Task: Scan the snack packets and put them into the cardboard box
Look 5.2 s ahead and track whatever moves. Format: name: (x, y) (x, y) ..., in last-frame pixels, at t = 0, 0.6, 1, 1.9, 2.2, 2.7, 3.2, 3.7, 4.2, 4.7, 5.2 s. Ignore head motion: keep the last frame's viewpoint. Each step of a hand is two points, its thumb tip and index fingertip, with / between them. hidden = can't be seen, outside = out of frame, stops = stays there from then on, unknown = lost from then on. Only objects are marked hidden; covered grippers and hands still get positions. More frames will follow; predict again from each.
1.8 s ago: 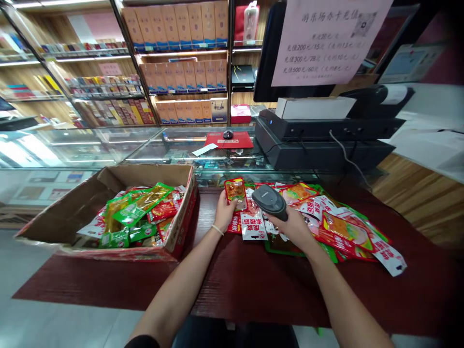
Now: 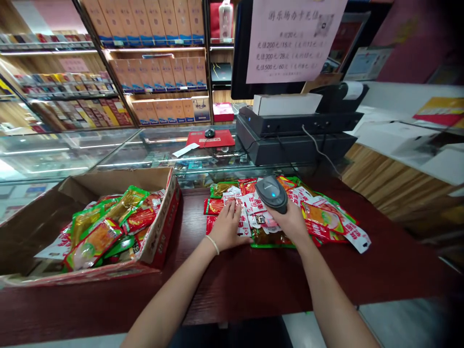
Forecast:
black handheld barcode scanner: (272, 194) (271, 196) (270, 197) (259, 204) (263, 201) (256, 198) (250, 198) (264, 197) (266, 198) (264, 198) (250, 213)
white snack packet with red lettering: (239, 215) (228, 198) (223, 196) (213, 193) (213, 190) (123, 193) (114, 211) stops
long red snack packet: (212, 225) (212, 225) (212, 225) (212, 225) (212, 225) (212, 225) (212, 225) (224, 224) (218, 213) (217, 205) (214, 200)
left hand: (251, 243)/(242, 207) (220, 209)/(226, 204) unknown
right hand: (266, 207)/(269, 199) (265, 209)/(269, 199) (263, 211)/(269, 199) (256, 217)/(256, 201) (260, 214)/(261, 203) (250, 211)/(252, 204) (246, 212)/(249, 201) (261, 211)/(263, 200) (262, 210)/(265, 200) (261, 211)/(264, 198) (250, 229)/(247, 206)

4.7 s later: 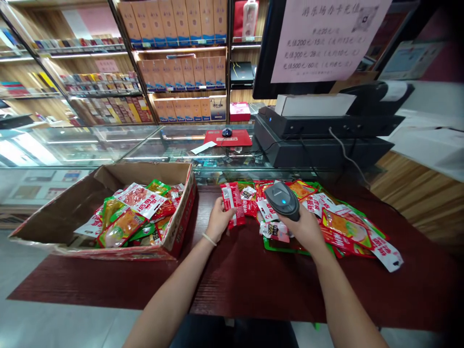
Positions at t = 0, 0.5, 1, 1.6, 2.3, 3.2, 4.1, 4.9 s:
black handheld barcode scanner: (283, 201) (267, 214) (272, 210) (271, 195) (284, 184) (272, 193) (264, 203) (288, 185)
long red snack packet: (233, 203) (230, 198) (232, 192) hidden hidden hidden hidden hidden
long red snack packet: (250, 208) (250, 208) (250, 208) (250, 208) (250, 207) (222, 188) (222, 184) (220, 167)
left hand: (238, 209)/(231, 199) (231, 205)/(233, 198) (233, 201)/(233, 189) (136, 202)/(134, 187) (253, 216)/(253, 197) (224, 191)/(222, 187) (225, 189)/(223, 186) (216, 180)/(215, 169)
right hand: (279, 214)/(282, 201) (267, 230)/(265, 207) (270, 224)/(270, 208) (266, 208)/(269, 198) (283, 195)/(288, 188) (275, 205)/(276, 191) (268, 214)/(265, 198) (283, 198)/(288, 188)

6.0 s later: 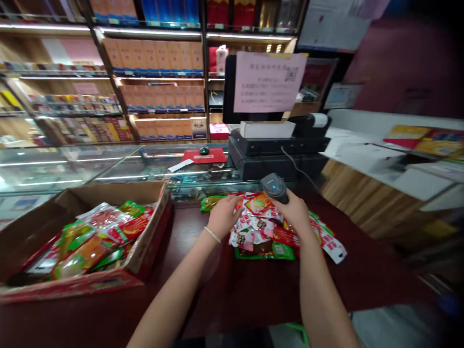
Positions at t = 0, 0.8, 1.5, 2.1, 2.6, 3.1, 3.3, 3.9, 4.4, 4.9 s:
black handheld barcode scanner: (275, 188) (287, 186) (234, 184) (222, 190) (195, 208) (208, 196) (238, 179) (301, 174) (287, 168) (236, 193)
red-edged orange snack packet: (258, 203) (268, 205) (202, 193) (199, 191) (121, 205) hidden hidden hidden hidden hidden
small yellow snack packet: hidden hidden hidden hidden (257, 209) (257, 209) (262, 208) (272, 207) (240, 198) (204, 200)
left hand: (244, 210)/(246, 200) (260, 200)/(262, 194) (200, 198)/(198, 193) (199, 199)/(197, 195) (120, 220)/(120, 206) (151, 221)/(157, 210) (202, 213)/(208, 204) (272, 213)/(272, 206) (233, 199)/(234, 202) (208, 205)/(203, 201)
right hand: (272, 199)/(276, 193) (282, 196)/(286, 191) (232, 195)/(233, 185) (221, 202)/(221, 193) (194, 222)/(194, 209) (206, 211)/(207, 201) (236, 192)/(236, 184) (298, 184)/(299, 181) (283, 181)/(284, 176) (238, 203)/(236, 194)

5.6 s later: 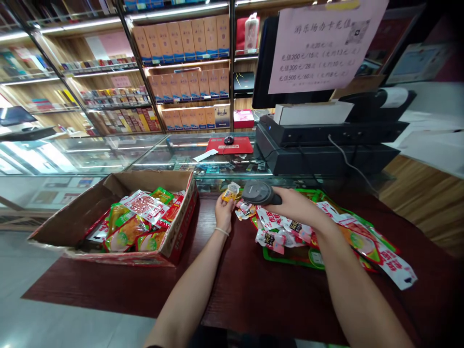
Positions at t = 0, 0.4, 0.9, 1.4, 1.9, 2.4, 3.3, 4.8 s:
black handheld barcode scanner: (261, 193) (256, 179) (230, 194) (267, 178) (287, 173) (271, 179) (258, 193) (267, 173)
small yellow snack packet: (231, 193) (214, 179) (143, 216) hidden hidden hidden hidden hidden
small pink and white snack packet: (245, 206) (245, 206) (245, 206) (245, 206) (249, 199) (233, 191) (227, 190) hidden
left hand: (234, 199)/(228, 194) (212, 183)/(205, 178) (151, 212)/(153, 201) (237, 204)/(240, 200) (252, 206)/(247, 200) (230, 191)/(230, 191) (229, 192)/(226, 190) (234, 196)/(235, 189)
right hand: (265, 206)/(261, 198) (252, 195)/(253, 186) (228, 208)/(229, 198) (267, 191)/(268, 183) (286, 186)/(284, 179) (271, 191)/(271, 185) (262, 205)/(260, 197) (264, 186)/(265, 177)

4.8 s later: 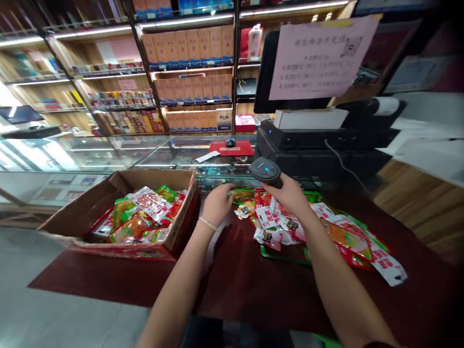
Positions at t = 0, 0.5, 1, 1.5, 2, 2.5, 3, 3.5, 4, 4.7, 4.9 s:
black handheld barcode scanner: (266, 173) (292, 165) (274, 176) (254, 190) (256, 184) (228, 193) (234, 201) (351, 235) (362, 235) (277, 206) (267, 221)
small yellow snack packet: (244, 210) (247, 210) (238, 198) (230, 193) (228, 188) (165, 175) (158, 205) (152, 235) stops
white snack packet with red lettering: (293, 210) (293, 210) (293, 210) (293, 210) (293, 210) (293, 210) (293, 210) (293, 210) (299, 209) (223, 198) (222, 198)
left hand: (235, 194)/(236, 188) (254, 212)/(251, 204) (232, 195)/(234, 195) (225, 191)/(224, 191) (229, 190)/(224, 187) (160, 187)/(157, 177) (178, 200)/(181, 194) (284, 221)/(287, 212) (298, 216)/(301, 210) (228, 203)/(224, 199) (225, 202)/(220, 203)
right hand: (263, 184)/(264, 177) (288, 177)/(289, 172) (272, 187)/(273, 178) (256, 201)/(256, 193) (257, 195)/(259, 189) (226, 206)/(227, 197) (236, 216)/(236, 202) (339, 246)/(348, 236) (351, 246)/(361, 236) (274, 217)/(284, 204) (270, 231)/(275, 212)

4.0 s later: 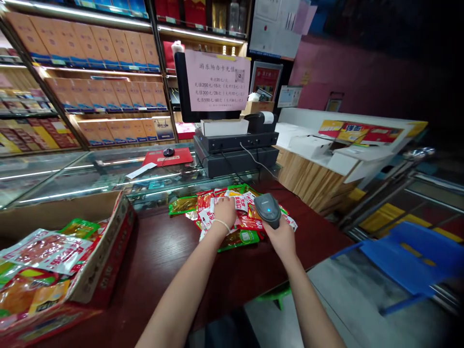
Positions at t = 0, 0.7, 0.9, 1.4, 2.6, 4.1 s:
black handheld barcode scanner: (268, 210) (211, 206) (206, 222) (202, 226) (195, 216) (211, 214)
white snack packet with red lettering: (231, 203) (161, 213) (160, 213) (161, 214) (15, 288) (15, 288)
left hand: (231, 209)/(233, 203) (164, 216)/(161, 214) (162, 216)/(158, 219) (164, 216)/(159, 218) (96, 239)/(105, 225) (174, 211)/(173, 208)
right hand: (262, 220)/(268, 210) (209, 216)/(216, 202) (209, 230)/(211, 211) (207, 236)/(207, 222) (200, 228)/(202, 216) (216, 222)/(219, 205)

